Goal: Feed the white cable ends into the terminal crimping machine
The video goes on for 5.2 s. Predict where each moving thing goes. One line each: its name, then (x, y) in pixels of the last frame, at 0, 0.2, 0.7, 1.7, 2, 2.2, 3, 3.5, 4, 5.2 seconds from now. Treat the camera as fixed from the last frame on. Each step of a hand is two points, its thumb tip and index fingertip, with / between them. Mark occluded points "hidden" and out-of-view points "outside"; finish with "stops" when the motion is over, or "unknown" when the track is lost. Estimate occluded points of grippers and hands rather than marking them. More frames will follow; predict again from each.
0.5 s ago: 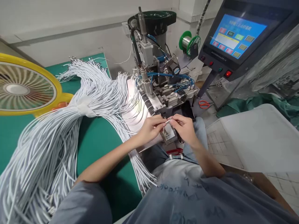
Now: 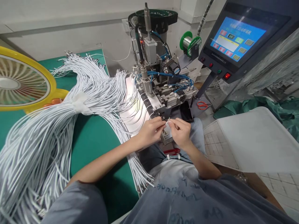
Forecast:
white cable: (167, 123) (166, 122) (166, 123) (166, 119) (165, 120) (163, 117) (163, 118) (163, 117) (161, 119) (156, 117)
left hand: (165, 125)/(167, 127) (160, 123)/(163, 123) (167, 125)/(169, 128) (165, 122)/(167, 124) (164, 122)/(167, 124) (159, 122)/(162, 121) (157, 122)/(163, 119) (158, 122)/(162, 119) (153, 124)/(153, 127) (149, 120)/(151, 119)
right hand: (169, 122)/(166, 126) (169, 121)/(168, 128) (168, 118)/(166, 124) (170, 116)/(169, 119) (168, 117)/(167, 120) (166, 117)/(166, 119) (165, 117)/(165, 119) (164, 115)/(164, 116) (163, 116)/(166, 119) (169, 125)/(168, 129)

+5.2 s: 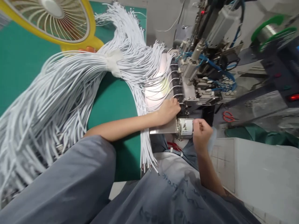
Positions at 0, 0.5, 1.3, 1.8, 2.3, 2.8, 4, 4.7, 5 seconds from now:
white cable: (180, 107) (180, 105) (177, 100) stops
white cable: hidden (150, 145) (197, 124) (196, 117) (196, 115) (193, 114) (187, 111) (182, 109) (180, 105)
left hand: (173, 107)/(174, 107) (173, 106)/(173, 109) (197, 126)/(198, 119) (194, 118)/(196, 120) (194, 116)/(195, 120) (187, 115)/(186, 117) (179, 113)/(185, 111) (175, 110)/(173, 114) (174, 107)/(174, 109)
right hand: (193, 121)/(190, 124) (150, 144)/(152, 145) (192, 125)/(193, 126) (198, 116)/(195, 116) (197, 115)/(194, 118) (195, 114)/(193, 122) (188, 110)/(188, 113) (196, 112)/(194, 116) (161, 139)/(159, 140)

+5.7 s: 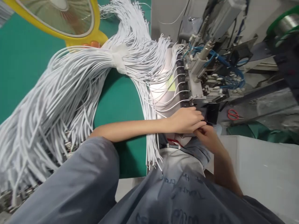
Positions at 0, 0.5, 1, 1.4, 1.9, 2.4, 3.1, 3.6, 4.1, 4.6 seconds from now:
white cable: (200, 127) (207, 114) (205, 112) (204, 112) (203, 113) (204, 113) (203, 112) (201, 112) (201, 111) (202, 108)
left hand: (206, 124)/(198, 123) (202, 115)/(202, 119) (200, 114)/(198, 117) (201, 113)/(199, 116) (199, 114)/(197, 116) (200, 113)/(198, 117) (199, 114)/(196, 117) (194, 110)/(194, 113) (196, 113)/(197, 117) (196, 111)/(196, 114)
right hand: (190, 129)/(193, 134) (205, 114)/(204, 115) (203, 114)/(201, 116) (204, 110)/(199, 112) (203, 111)/(199, 117) (203, 111)/(200, 117) (203, 111)/(199, 117) (202, 111)/(201, 119) (203, 110)/(202, 107) (205, 108)/(202, 110)

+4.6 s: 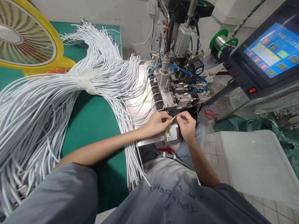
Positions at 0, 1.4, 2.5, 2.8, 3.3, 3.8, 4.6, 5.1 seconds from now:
white cable: (174, 118) (170, 116) (160, 114) (161, 113) (160, 109) stops
white cable: hidden hidden hidden (141, 156) (177, 125) (180, 119) (178, 119) (176, 120)
left hand: (172, 120)/(172, 123) (165, 121)/(169, 119) (155, 115)/(157, 115) (157, 117)/(158, 118) (176, 127)/(176, 129) (174, 122)/(178, 124) (167, 122)/(174, 124) (165, 121)/(170, 122)
right hand: (178, 116)/(177, 118) (171, 117)/(172, 119) (149, 150)/(148, 153) (146, 154)/(145, 158) (178, 125)/(177, 125) (177, 120)/(176, 122) (178, 119)/(177, 124) (177, 119)/(175, 126)

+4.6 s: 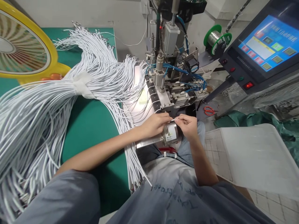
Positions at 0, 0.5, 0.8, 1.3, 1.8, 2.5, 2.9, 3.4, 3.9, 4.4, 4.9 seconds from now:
white cable: (173, 120) (171, 121) (171, 121) (169, 116) (169, 116) (168, 116) (163, 114) (158, 112) (155, 102) stops
white cable: hidden hidden hidden hidden hidden hidden hidden (133, 142) (169, 132) (172, 117) (170, 116)
left hand: (164, 123)/(172, 124) (163, 122)/(168, 123) (168, 122)/(169, 125) (161, 119)/(165, 118) (162, 120)/(167, 119) (161, 120)/(165, 119) (156, 118)/(156, 121) (155, 115)/(154, 117) (176, 128)/(177, 128) (171, 118)/(172, 121) (167, 118)/(168, 121)
right hand: (175, 119)/(174, 123) (175, 119)/(173, 126) (174, 118)/(173, 123) (172, 115)/(172, 117) (170, 115)/(171, 118) (169, 115)/(172, 119) (179, 116)/(178, 120) (135, 138)/(135, 141) (161, 133)/(160, 134) (174, 116)/(172, 116) (172, 116)/(170, 120)

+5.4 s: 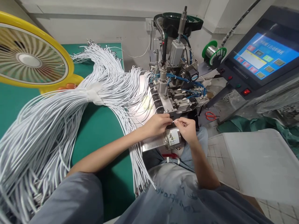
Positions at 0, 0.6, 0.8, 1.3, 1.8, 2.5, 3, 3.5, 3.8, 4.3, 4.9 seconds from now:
white cable: (174, 121) (173, 121) (173, 122) (171, 120) (172, 120) (169, 122) (163, 117) stops
white cable: hidden hidden hidden hidden hidden hidden (139, 144) (176, 136) (181, 128) (179, 129) (177, 128)
left hand: (168, 122)/(172, 125) (167, 123)/(168, 125) (169, 123)/(171, 124) (166, 123)/(166, 125) (166, 124)/(170, 122) (160, 124)/(160, 127) (159, 120)/(158, 121) (180, 134)/(180, 133) (178, 129)/(182, 128) (179, 130)/(181, 131) (178, 129)/(178, 132)
right hand: (175, 121)/(175, 126) (175, 121)/(178, 129) (175, 120)/(177, 128) (175, 120)/(173, 121) (173, 121)/(173, 123) (175, 119)/(176, 122) (141, 143)/(142, 146) (169, 140)/(168, 141) (182, 129)/(183, 126) (181, 128)/(178, 127) (178, 127)/(176, 128)

